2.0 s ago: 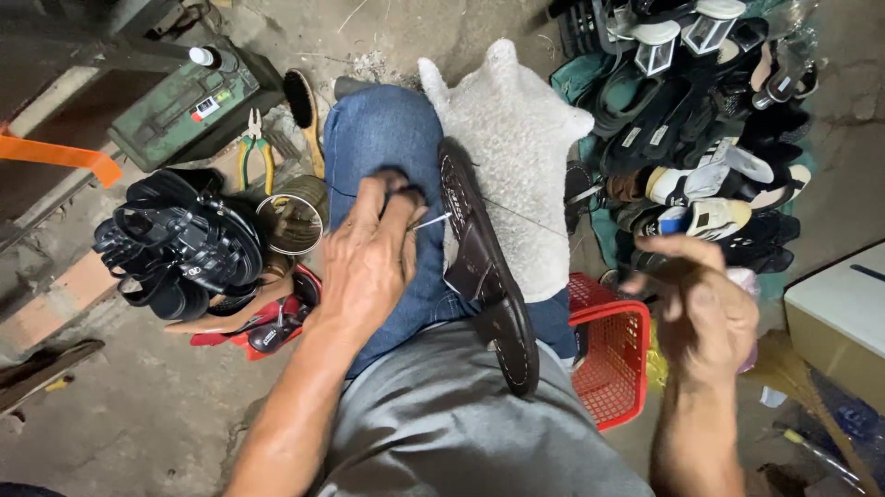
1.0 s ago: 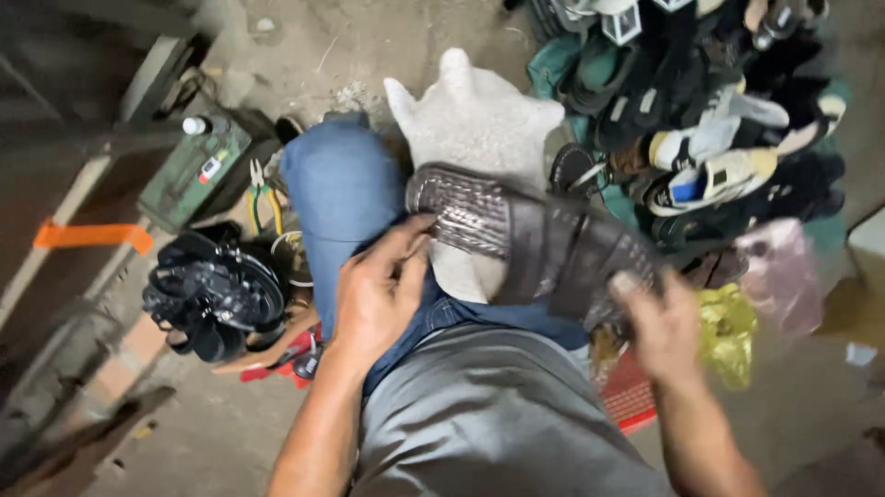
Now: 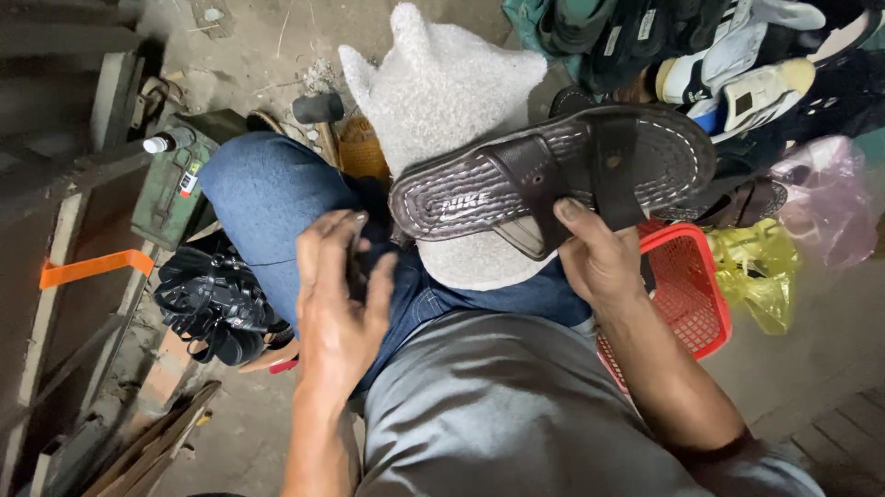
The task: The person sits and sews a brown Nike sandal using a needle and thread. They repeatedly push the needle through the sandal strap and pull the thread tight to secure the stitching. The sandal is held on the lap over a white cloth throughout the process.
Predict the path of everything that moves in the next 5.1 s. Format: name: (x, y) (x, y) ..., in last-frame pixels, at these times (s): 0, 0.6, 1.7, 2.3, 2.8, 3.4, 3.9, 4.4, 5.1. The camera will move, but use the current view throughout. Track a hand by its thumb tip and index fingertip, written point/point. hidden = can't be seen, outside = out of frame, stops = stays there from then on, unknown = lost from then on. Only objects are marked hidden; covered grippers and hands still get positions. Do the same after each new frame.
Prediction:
brown Nike sandal: (553, 177) (556, 181) (557, 226) (486, 292) (482, 277) (396, 295) (399, 318) (399, 321) (395, 292)
sewing awl needle: (358, 265) (410, 238) (429, 222) hidden hidden hidden (387, 233) (383, 242) (361, 240)
dark sewing thread: hidden hidden hidden (491, 175) (491, 175) (491, 175) (440, 229) (391, 282) (376, 240)
left hand: (393, 260)/(365, 218) (407, 287)/(400, 242) (407, 270)/(426, 221) (399, 262)/(423, 217) (391, 261)/(417, 216) (389, 267)/(382, 259) (337, 268)/(342, 281) (350, 270)/(349, 274) (361, 240)/(352, 258)
right hand: (561, 199)/(571, 177) (555, 214)/(581, 159) (539, 276)/(535, 266) (501, 249)/(454, 219) (506, 265)/(469, 235) (428, 315)/(414, 275) (552, 198)/(570, 194) (429, 283)/(425, 274) (415, 236)/(384, 210)

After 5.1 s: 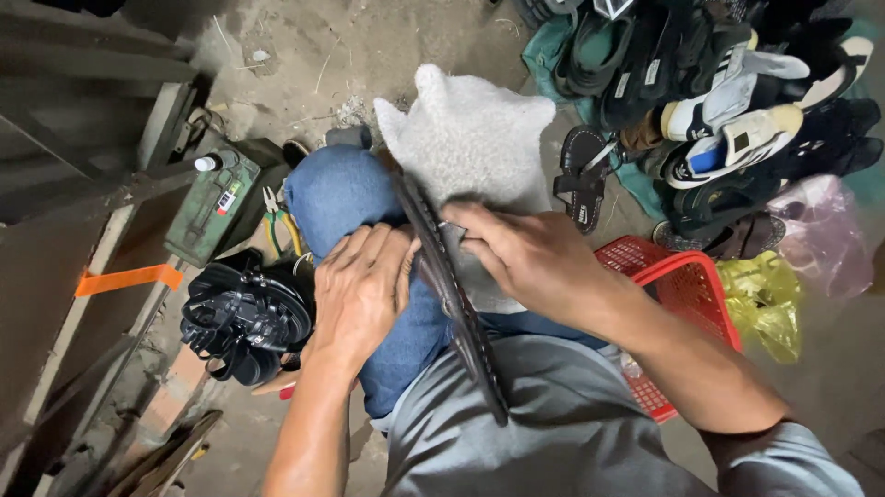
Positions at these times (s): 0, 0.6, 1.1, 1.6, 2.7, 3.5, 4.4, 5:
brown Nike sandal: (448, 290) (449, 286) (471, 277) (479, 254) (500, 256) (525, 265) (486, 274) (487, 268)
sewing awl needle: (418, 242) (361, 256) (350, 283) (356, 273) (388, 254) (444, 237) (234, 332) (410, 271)
dark sewing thread: (451, 229) (407, 238) (378, 244) (370, 246) hidden (327, 275) (357, 262) (322, 284)
left hand: (419, 240)/(406, 259) (412, 261)/(355, 275) (370, 274)/(356, 303) (395, 267)/(373, 268) (418, 241)/(401, 259) (441, 232)/(441, 209) (226, 341)/(233, 364) (412, 270)/(401, 231)
right hand: (468, 238)/(442, 213) (491, 245)/(405, 213) (512, 291)/(495, 281) (521, 338)/(515, 257) (566, 311)/(549, 249) (599, 321)/(586, 256) (606, 285)/(577, 264) (622, 298)/(609, 312)

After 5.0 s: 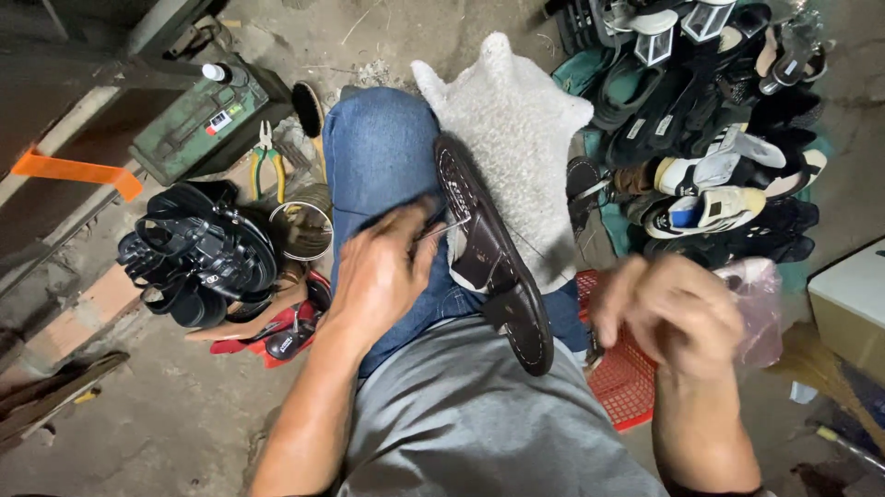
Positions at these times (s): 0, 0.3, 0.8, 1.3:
brown Nike sandal: (495, 255) (497, 257) (498, 262) (519, 250)
sewing awl needle: (434, 235) (445, 247) (459, 255) (460, 254)
left hand: (437, 235)/(436, 193) (444, 245)/(467, 219) (453, 252)/(462, 211) (460, 251)/(472, 207)
right hand: (648, 301)/(634, 311) (560, 284)/(570, 289) (544, 396)/(566, 347) (580, 327)/(580, 310)

